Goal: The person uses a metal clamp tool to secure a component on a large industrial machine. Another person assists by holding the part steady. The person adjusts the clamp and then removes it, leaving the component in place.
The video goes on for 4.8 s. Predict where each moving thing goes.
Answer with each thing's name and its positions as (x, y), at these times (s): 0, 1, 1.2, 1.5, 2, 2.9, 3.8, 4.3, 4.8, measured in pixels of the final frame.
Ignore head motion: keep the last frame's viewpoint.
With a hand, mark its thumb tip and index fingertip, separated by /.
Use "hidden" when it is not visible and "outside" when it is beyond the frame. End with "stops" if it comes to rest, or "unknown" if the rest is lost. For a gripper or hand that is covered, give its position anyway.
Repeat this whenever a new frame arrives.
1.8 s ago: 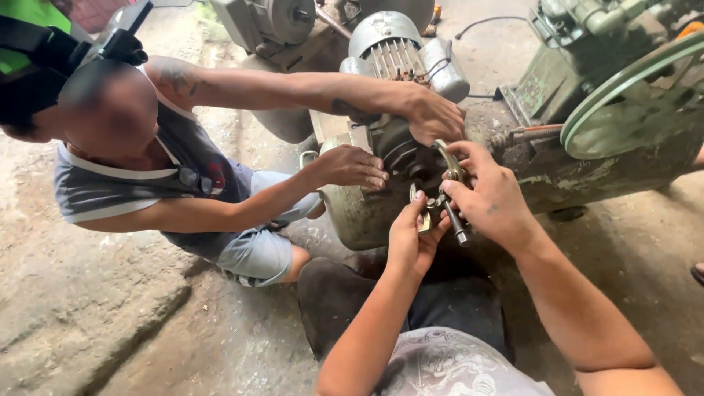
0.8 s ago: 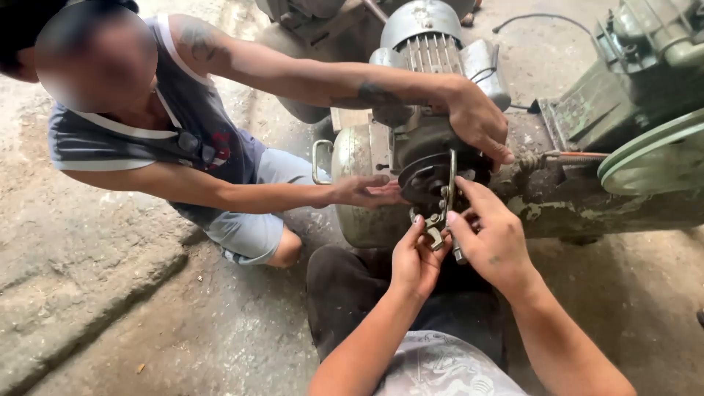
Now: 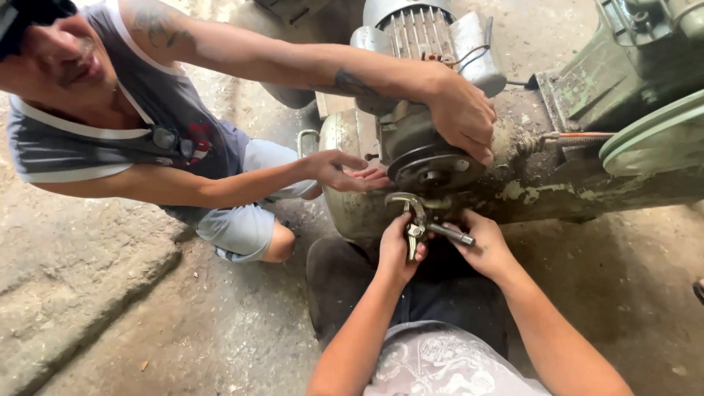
metal three-jaw gear puller clamp: (425, 228) (444, 202) (442, 202) (440, 216) (444, 209) (430, 214) (444, 212) (441, 210) (448, 207)
left hand: (409, 212)/(415, 222) (411, 195)/(418, 204) (414, 200)/(421, 210) (416, 204)/(414, 215) (410, 204)/(406, 207) (394, 191)/(401, 191) (397, 189)/(407, 188) (394, 181)/(409, 177) (395, 180)/(406, 182)
right hand: (440, 224)/(448, 226) (468, 179)/(469, 173) (462, 178)/(463, 176) (456, 198)/(453, 192) (465, 213)/(462, 196) (454, 240)/(443, 222) (477, 210)/(467, 216) (490, 199)/(480, 212) (477, 178)/(466, 173)

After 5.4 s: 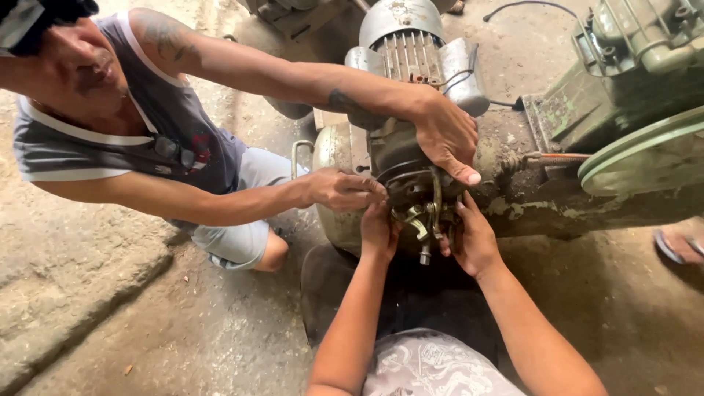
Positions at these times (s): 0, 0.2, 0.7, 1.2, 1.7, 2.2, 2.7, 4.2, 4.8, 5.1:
metal three-jaw gear puller clamp: (429, 220) (429, 221) (432, 219) (428, 224) (422, 234) (431, 259) (450, 279) (520, 317) stops
left hand: (385, 202)/(390, 193) (381, 200)/(385, 198) (390, 214)/(388, 203) (394, 221)/(387, 210) (408, 209)/(408, 208) (406, 233)/(410, 236) (404, 263)/(394, 246) (422, 201)/(389, 188) (421, 199)/(394, 182) (419, 197)/(391, 179)
right hand: (456, 202)/(459, 185) (450, 204)/(458, 178) (454, 206)/(459, 183) (456, 216)/(472, 195) (423, 243)/(426, 217) (431, 270)/(432, 245) (448, 277)/(452, 270) (531, 309)/(518, 312) stops

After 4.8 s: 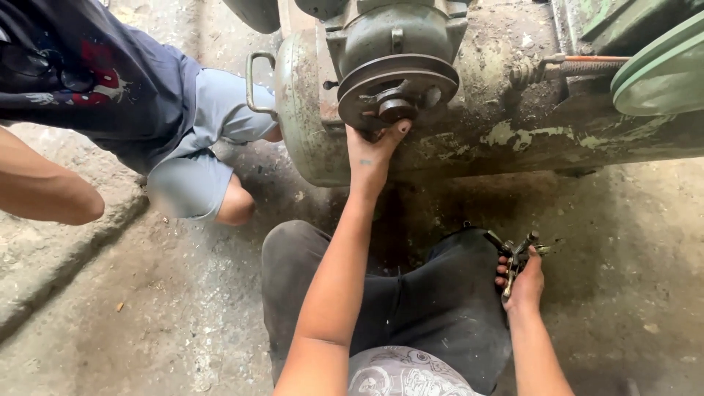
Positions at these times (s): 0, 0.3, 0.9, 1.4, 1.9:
metal three-jaw gear puller clamp: (515, 255) (515, 255) (516, 258) (516, 258) (427, 255)
left hand: (407, 119)/(374, 97) (402, 115)/(368, 92) (395, 116)/(364, 83) (368, 110)/(366, 90) (386, 226)/(425, 216)
right hand: (531, 248)/(517, 249) (528, 247)/(518, 247) (533, 250)/(516, 252) (531, 249)/(514, 252) (427, 280)/(430, 259)

